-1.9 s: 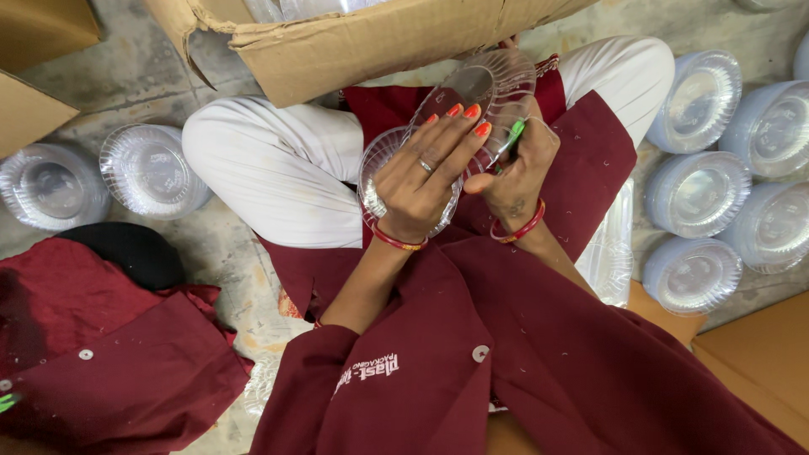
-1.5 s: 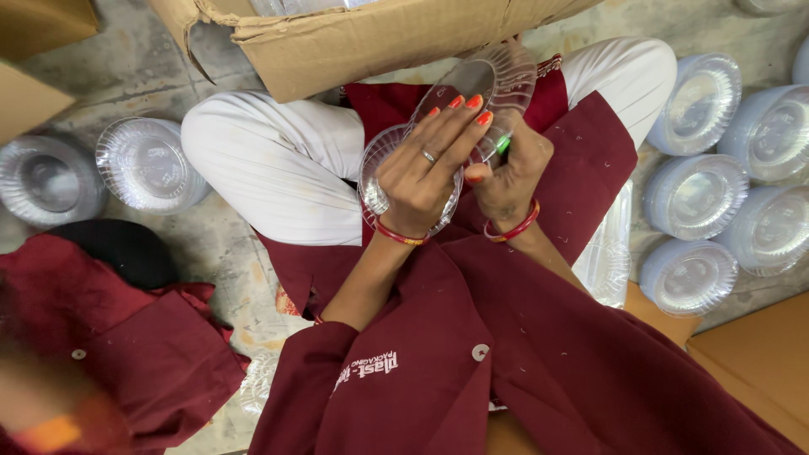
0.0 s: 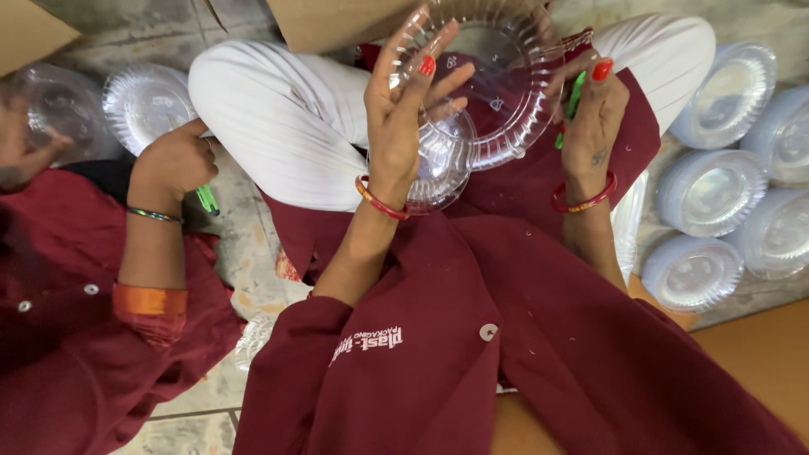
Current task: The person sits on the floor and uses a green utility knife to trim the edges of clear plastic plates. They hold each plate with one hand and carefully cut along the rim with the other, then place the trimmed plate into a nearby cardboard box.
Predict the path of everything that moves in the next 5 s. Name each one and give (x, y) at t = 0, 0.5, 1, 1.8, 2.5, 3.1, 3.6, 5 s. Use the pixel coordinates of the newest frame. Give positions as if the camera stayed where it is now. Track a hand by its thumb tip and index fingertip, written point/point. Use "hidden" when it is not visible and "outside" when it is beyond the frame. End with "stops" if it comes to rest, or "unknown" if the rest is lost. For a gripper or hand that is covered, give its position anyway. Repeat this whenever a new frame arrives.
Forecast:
green utility knife: (575, 96) (548, 109) (547, 126) (525, 135) (511, 176) (499, 183) (517, 203) (515, 205)
clear plastic plate: (474, 81) (476, 77) (483, 87) (485, 65) (446, 218) (456, 229) (446, 221) (430, 230)
left hand: (422, 62)/(417, 13) (418, 59)/(409, 17) (417, 62)/(407, 23) (413, 57)/(393, 20) (459, 160)/(471, 151) (469, 168)/(483, 164) (446, 159)/(461, 157) (412, 166)/(426, 162)
right hand: (609, 73)/(553, 93) (574, 98)/(532, 116) (564, 122)/(533, 135) (526, 152)/(505, 131) (510, 153)/(497, 186) (503, 156)/(506, 199) (519, 175)/(522, 217) (513, 177)/(521, 221)

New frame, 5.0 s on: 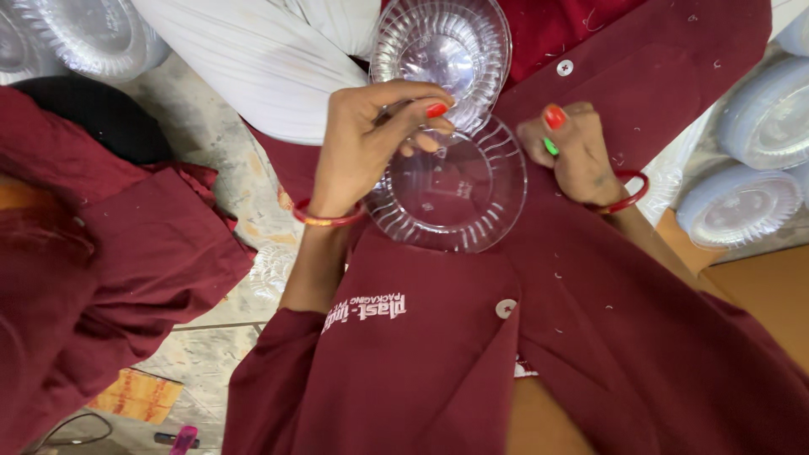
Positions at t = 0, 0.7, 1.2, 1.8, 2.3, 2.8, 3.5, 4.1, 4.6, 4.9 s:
green utility knife: (550, 147) (523, 153) (531, 180) (510, 147) (507, 156) (522, 151) (507, 148) (503, 185) (502, 155) (512, 181)
clear plastic plate: (446, 181) (458, 192) (455, 186) (444, 183) (446, 192) (435, 185) (437, 182) (427, 184) (438, 190) (438, 190)
left hand: (426, 101)/(444, 93) (444, 115)/(461, 111) (421, 117)/(439, 106) (416, 115)/(432, 106) (421, 126)/(438, 115) (395, 122)/(410, 109) (395, 122)/(408, 108) (385, 123)/(399, 109) (400, 129)/(413, 116) (394, 131)/(408, 116)
right hand: (553, 115)/(553, 163) (525, 118)/(526, 162) (534, 155)/(538, 187) (515, 106)/(517, 158) (510, 121)/(520, 166) (527, 122)/(521, 165) (512, 117)/(505, 161) (509, 144)/(506, 169) (496, 132)/(490, 158) (509, 162)/(499, 172)

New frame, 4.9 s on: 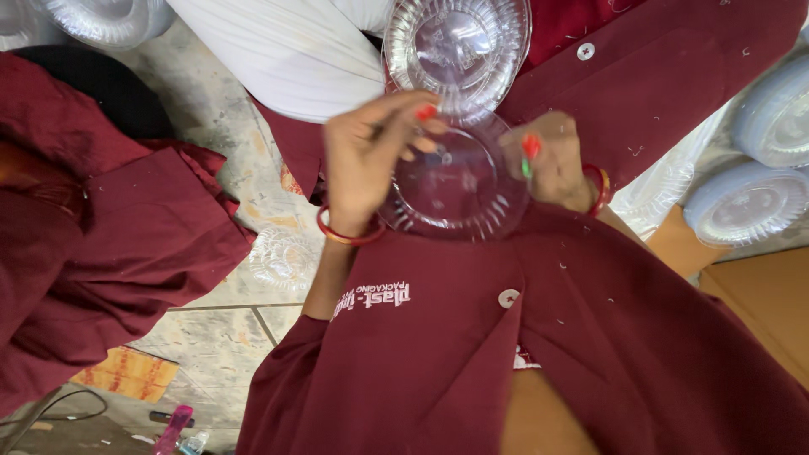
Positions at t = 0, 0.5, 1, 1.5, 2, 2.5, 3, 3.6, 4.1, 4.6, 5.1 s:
green utility knife: (526, 167) (555, 101) (596, 50) outside (587, 36) (570, 40) (563, 32) (565, 34) (563, 30) (529, 58) (526, 47)
clear plastic plate: (453, 172) (457, 154) (479, 73) (470, 3) (486, 46) (489, 61) (486, 54) (500, 29) (506, 12) (517, 3) outside
left hand: (410, 108)/(425, 94) (426, 94)/(433, 57) (452, 106)/(452, 28) (430, 44)/outside (465, 78)/(481, 73) (472, 97)/(481, 91) (472, 90)/(480, 81) (474, 61)/(491, 45) (478, 50)/(494, 17) (472, 32)/outside (510, 48)/outside
right hand: (525, 147)/(512, 158) (511, 106)/(511, 95) (555, 27)/(555, 26) outside (609, 69)/(565, 39) (586, 113)/(540, 64) (585, 96)/(535, 45) (511, 128)/(541, 26) (478, 126)/(537, 6) (476, 98)/(506, 53) (468, 83)/(509, 20)

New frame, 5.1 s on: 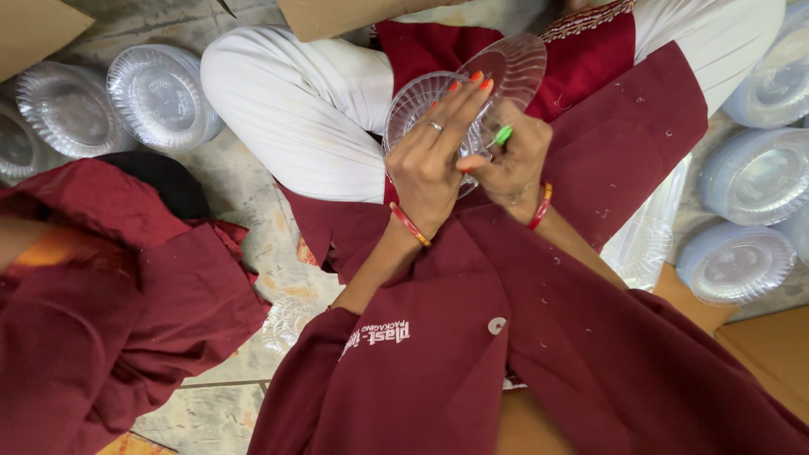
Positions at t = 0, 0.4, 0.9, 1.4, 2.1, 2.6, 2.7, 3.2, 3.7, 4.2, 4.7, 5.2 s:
green utility knife: (502, 135) (497, 142) (543, 79) (501, 93) (544, 97) (531, 71) (527, 66) (497, 168) (494, 171) (481, 164) (493, 123) (506, 78)
clear plastic plate: (493, 96) (501, 94) (364, 131) (387, 163) (456, 125) hidden hidden hidden hidden hidden hidden hidden
stack of clear plastic plates: (440, 131) (440, 131) (440, 131) (446, 135) (454, 141) (466, 127) (474, 125) (523, 122) (530, 114) (530, 104) (489, 127) (454, 145)
left hand: (485, 136)/(480, 81) (463, 114)/(473, 75) (331, 117)/(326, 92) (342, 140)/(348, 142) (418, 115)/(388, 64) (442, 129)/(433, 72) (453, 132)/(444, 72) (505, 148)/(504, 77) (514, 145)/(503, 89) (523, 131)/(492, 56) (466, 131)/(448, 93) (402, 133)/(411, 97)
right hand: (456, 163)/(487, 117) (476, 159)/(496, 138) (513, 86)/(519, 69) (472, 121)/(497, 104) (519, 84)/(523, 97) (498, 79)/(501, 72) (501, 76)/(494, 67) (491, 105)/(473, 92) (500, 88)/(466, 78) (495, 88)/(460, 85) (490, 89)/(465, 87) (493, 90)/(486, 85)

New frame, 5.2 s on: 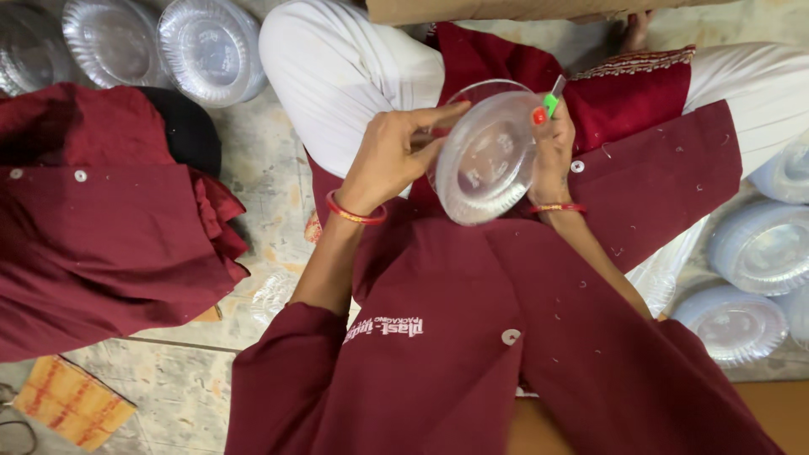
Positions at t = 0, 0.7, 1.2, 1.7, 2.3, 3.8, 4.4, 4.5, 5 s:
green utility knife: (551, 102) (535, 88) (509, 151) (511, 182) (575, 232) (516, 194) (528, 163) (503, 159) (499, 184)
stack of clear plastic plates: (490, 157) (455, 137) stops
clear plastic plate: (478, 126) (444, 138) (476, 223) (476, 242) (457, 226) (482, 251) (465, 233) (466, 234) (467, 245)
left hand: (444, 134)/(462, 100) (395, 82)/(411, 76) (481, 159)/(494, 164) (488, 181)/(500, 188) (469, 168)/(483, 172) (507, 209)/(507, 205) (476, 182)/(482, 180) (477, 183)/(483, 180) (481, 200)/(485, 196)
right hand: (537, 111)/(529, 105) (543, 96)/(534, 79) (518, 134)/(504, 166) (512, 163)/(519, 200) (574, 203)/(574, 231) (509, 172)/(530, 196) (531, 137)/(539, 177) (506, 134)/(515, 172) (493, 163)/(521, 190)

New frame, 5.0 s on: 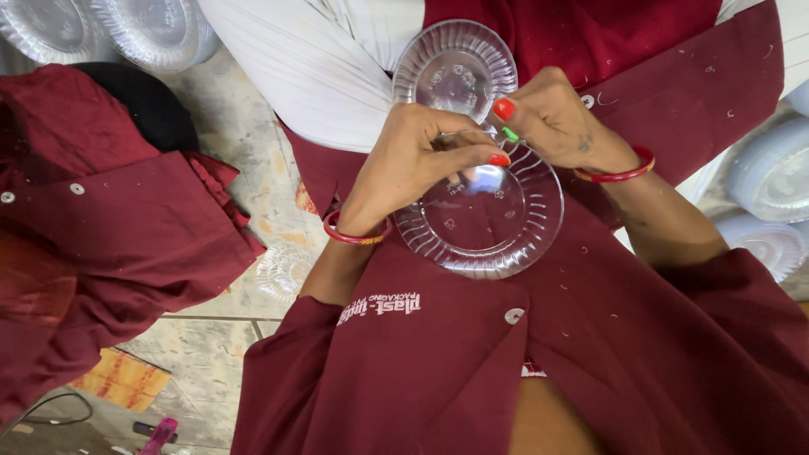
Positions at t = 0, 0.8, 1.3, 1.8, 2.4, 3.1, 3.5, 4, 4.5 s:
green utility knife: (509, 133) (470, 121) (524, 150) (475, 129) (474, 135) (478, 131) (467, 145) (465, 134) (488, 173)
clear plastic plate: (478, 205) (461, 197) (453, 193) (443, 195) (442, 198) (433, 193) (440, 201) (428, 194) (417, 196)
left hand: (491, 154)/(494, 149) (467, 141)/(475, 140) (449, 140)/(458, 137) (438, 140)/(445, 140) (433, 143)/(442, 140) (413, 140)/(422, 138) (424, 150)/(434, 149) (405, 142)/(412, 140) (390, 146)/(400, 146)
right hand: (503, 109)/(534, 136) (464, 95)/(495, 127) (510, 123)/(537, 151) (475, 102)/(495, 137) (469, 105)/(488, 139) (474, 102)/(493, 146) (460, 116)/(477, 157) (462, 108)/(482, 145) (477, 143)/(500, 171)

